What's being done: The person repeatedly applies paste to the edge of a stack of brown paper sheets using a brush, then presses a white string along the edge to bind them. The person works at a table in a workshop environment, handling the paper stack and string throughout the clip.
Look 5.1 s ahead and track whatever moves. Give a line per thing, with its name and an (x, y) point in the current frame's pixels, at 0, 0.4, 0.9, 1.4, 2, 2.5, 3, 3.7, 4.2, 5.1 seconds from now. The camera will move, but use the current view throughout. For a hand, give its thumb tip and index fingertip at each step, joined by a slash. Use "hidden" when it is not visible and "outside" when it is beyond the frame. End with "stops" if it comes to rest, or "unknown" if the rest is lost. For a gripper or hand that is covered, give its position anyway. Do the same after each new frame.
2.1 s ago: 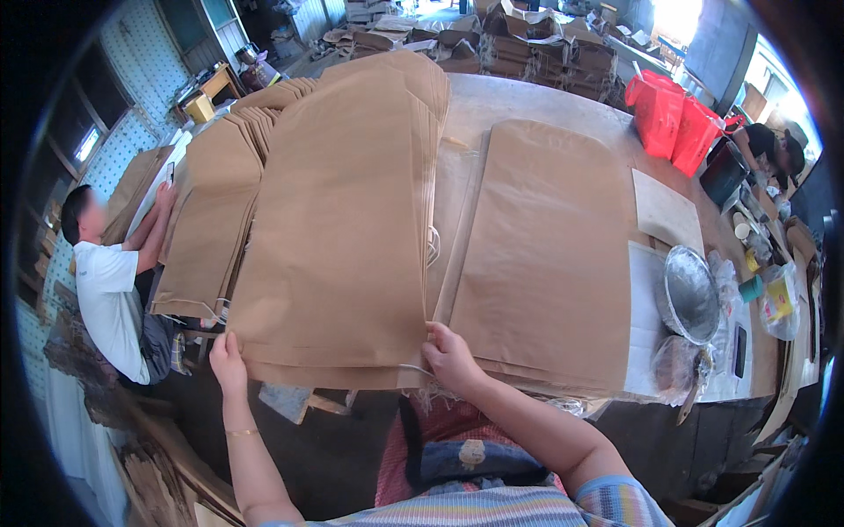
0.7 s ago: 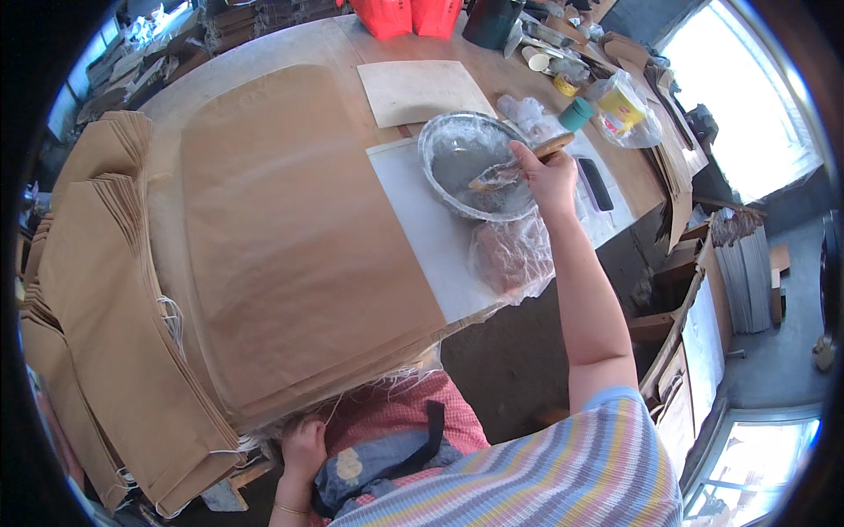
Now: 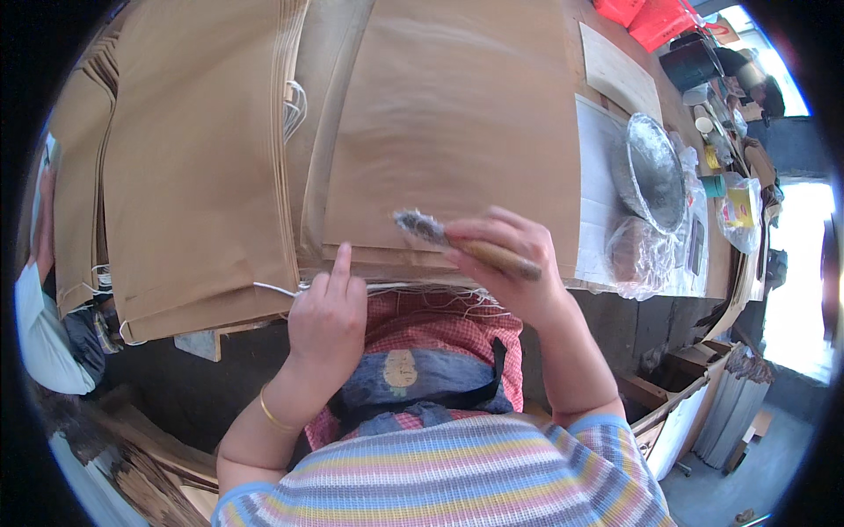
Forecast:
wooden-handled paste brush: (462, 241) (427, 230) (566, 231) (666, 282) stops
brown paper bag: (455, 119) (455, 119) (455, 119) (455, 119) (455, 119) (455, 119) (463, 121) (463, 108) (474, 113) (397, 111)
white string: hidden hidden hidden (471, 334) (477, 224) (478, 226) (475, 227) hidden hidden hidden
left hand: (352, 301)/(350, 297) (359, 286)/(359, 276) (353, 280)/(349, 276) (390, 375)/(389, 375) (344, 213)/(340, 215) (354, 225)/(360, 210) (355, 234)/(373, 221) (360, 210)/(346, 204) (366, 239)/(327, 188) (264, 305)/(260, 319)
right hand: (454, 256)/(456, 241) (422, 230)/(426, 223) (563, 223)/(572, 226) (645, 307)/(647, 284) (577, 246)/(575, 241) (559, 256)/(571, 254) (551, 248)/(568, 255) (541, 225)/(550, 215) (540, 239)/(572, 216) (542, 261)/(540, 248)

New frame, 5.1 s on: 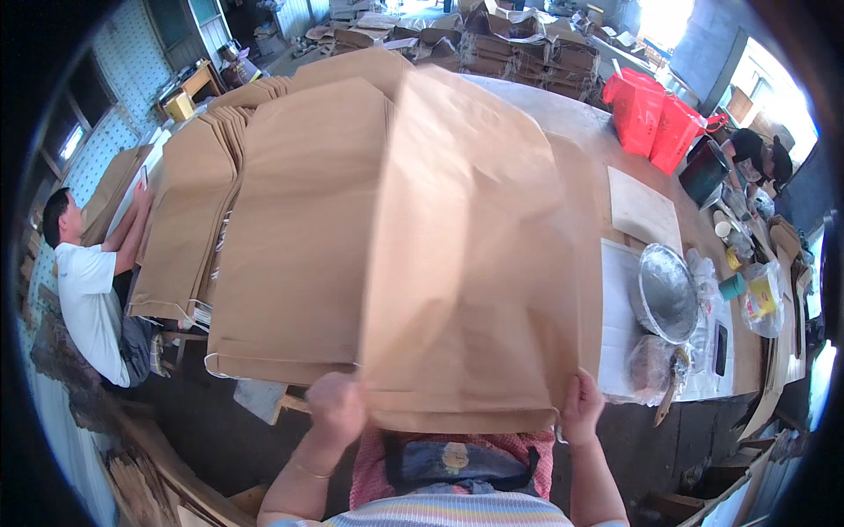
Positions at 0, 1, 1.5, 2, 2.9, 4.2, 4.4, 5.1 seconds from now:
wooden-handled paste brush: (674, 382) (674, 382) (679, 382) (552, 367) (586, 354) (670, 382) stops
brown paper bag: (468, 263) (356, 273) stops
white string: hidden hidden hidden (484, 425) (471, 395) (498, 431) (522, 356) (515, 361)
left hand: (354, 381)/(348, 391) (409, 432)/(406, 433) (445, 421)/(446, 419) (443, 428)/(442, 426) (426, 379)/(422, 378) (409, 415)/(409, 412) (419, 340)/(418, 338) (423, 355)/(436, 341)
right hand: (568, 376)/(567, 366) (667, 400)/(659, 375) (681, 392)/(684, 379) (566, 363)/(560, 363) (587, 345)/(589, 351) (576, 441)/(572, 432) (608, 379)/(603, 373) (577, 384)/(593, 375)

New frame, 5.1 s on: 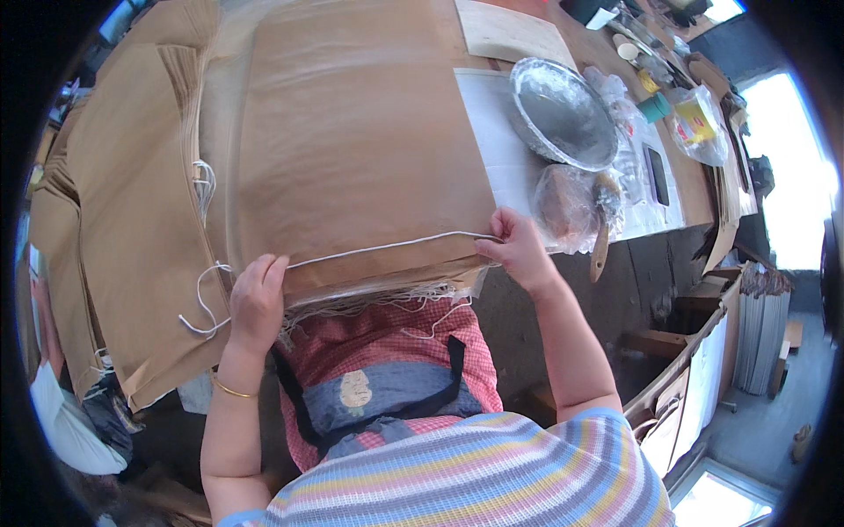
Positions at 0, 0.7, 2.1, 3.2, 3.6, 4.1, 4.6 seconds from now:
wooden-handled paste brush: (604, 228) (604, 228) (604, 228) (604, 228) (607, 212) (618, 147) (603, 137)
brown paper bag: (359, 145) (356, 136) (355, 121) (127, 230) (141, 222) stops
white string: (389, 245) hidden hidden (222, 350) stops
left hand: (280, 282)/(284, 261) (279, 259)/(267, 254) (296, 271)/(253, 242) (116, 378)/(110, 376) (224, 308)/(201, 277) (311, 324)/(302, 303) (326, 310)/(326, 293)
right hand: (481, 248)/(499, 233) (461, 221)/(470, 200) (492, 222)/(495, 209) (234, 325)/(230, 300) (586, 258)/(568, 231) (616, 152)/(620, 150) (600, 120)/(605, 140)

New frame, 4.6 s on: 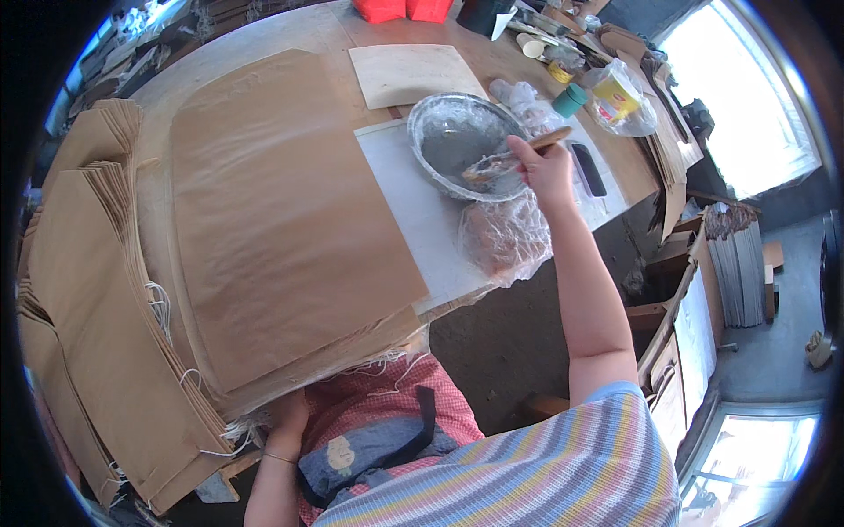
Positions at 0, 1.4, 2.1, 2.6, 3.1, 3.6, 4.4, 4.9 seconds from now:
wooden-handled paste brush: (514, 157) (270, 353) (395, 273) (526, 254) stops
brown paper bag: (283, 217) (283, 217) (283, 217) (283, 217) (283, 217) (283, 217) (271, 227) (272, 236)
white string: hidden (313, 385) (315, 384) (344, 437) (319, 322) (320, 319) (380, 298) (420, 284)
left hand: (301, 388)/(297, 372) (275, 403)/(271, 404) (269, 405)/(264, 411) (318, 475)/(309, 475) (223, 371)/(221, 367) (231, 359)/(226, 354) (242, 359)/(233, 354) (293, 362)/(251, 325)
right hand: (507, 140)/(518, 158) (265, 360)/(259, 351) (396, 264)/(405, 264) (414, 387)/(388, 366) (439, 280)/(431, 274) (423, 274)/(431, 264) (384, 277)/(387, 272) (345, 321)/(347, 271)

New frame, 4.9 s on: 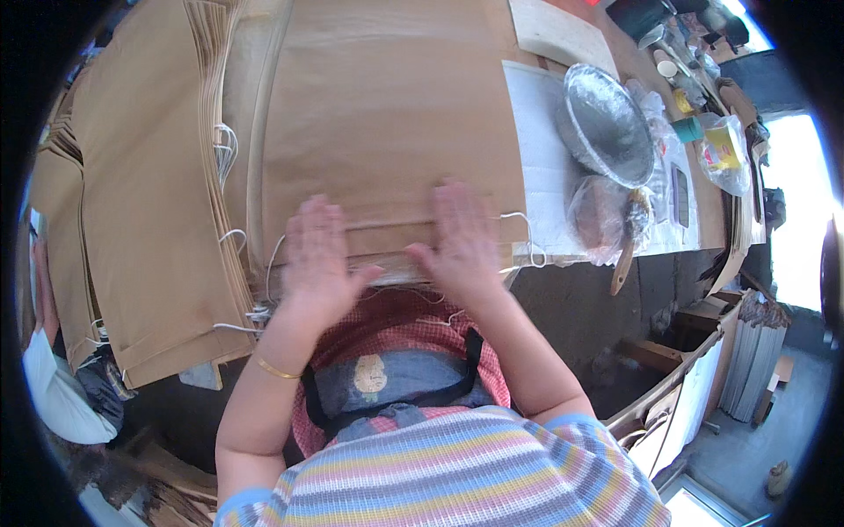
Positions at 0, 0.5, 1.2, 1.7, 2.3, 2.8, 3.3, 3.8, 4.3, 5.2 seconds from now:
wooden-handled paste brush: (630, 242) (630, 242) (630, 242) (630, 242) (657, 266) (399, 236) (504, 216) (649, 224) (639, 245) (639, 245)
brown paper bag: (389, 119) (388, 95) (159, 180) (165, 185) (149, 213) stops
white string: (525, 227) hidden hidden (262, 330) (233, 322) stops
white string: hidden hidden hidden hidden hidden (359, 306) (371, 290) (379, 288) (348, 356) (411, 221)
left hand: (357, 257)/(326, 202) (308, 237)/(266, 203) (147, 374)/(158, 377) (111, 346)/(104, 346) (346, 305)/(347, 301) (321, 330)/(320, 326) (311, 288)/(312, 276) (305, 278)/(304, 277) (315, 363)/(311, 360) (300, 233)/(297, 229)
right hand: (431, 234)/(457, 184) (527, 204)/(529, 188) (362, 255)/(353, 239) (345, 347)/(323, 320) (647, 262)/(656, 252) (392, 223)/(397, 231) (499, 198)/(513, 211) (646, 236)/(648, 222) (443, 358)/(425, 334) (514, 221)/(523, 212)

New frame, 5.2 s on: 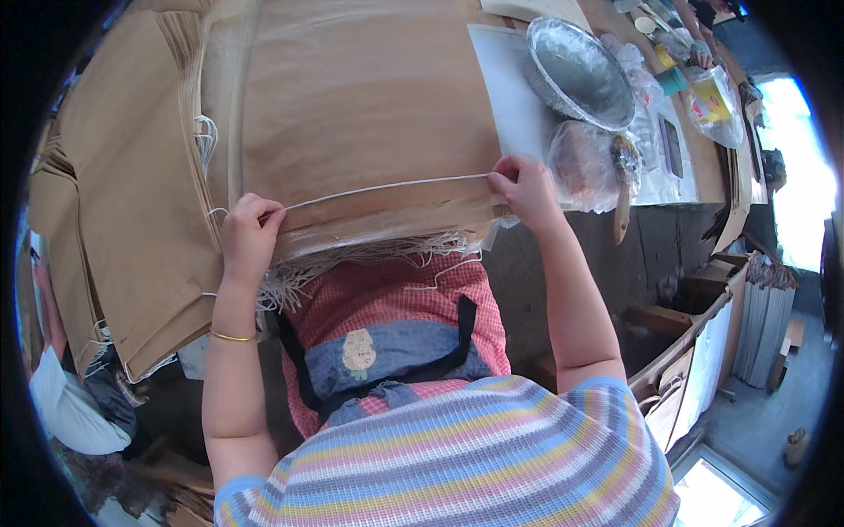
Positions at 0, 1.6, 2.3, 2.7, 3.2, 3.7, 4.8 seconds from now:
wooden-handled paste brush: (625, 188) (625, 188) (625, 188) (625, 188) (625, 188) (625, 188) (658, 162)
brown paper bag: (367, 99) (367, 99) (358, 83) (377, 86) (247, 121) (148, 189) (129, 173)
white string: (385, 186) (217, 299) stops
left hand: (279, 211)/(276, 208) (360, 246)/(315, 181) (307, 217)/(257, 190) (283, 223)/(261, 213) (192, 338)/(199, 342) (122, 356)/(123, 357) (322, 266)/(316, 215)
right hand: (493, 178)/(501, 169) (394, 218)/(416, 155) (489, 163)/(505, 153) (537, 183)/(529, 162) (440, 204)/(436, 188) (267, 276)/(249, 244) (649, 165)/(652, 159)

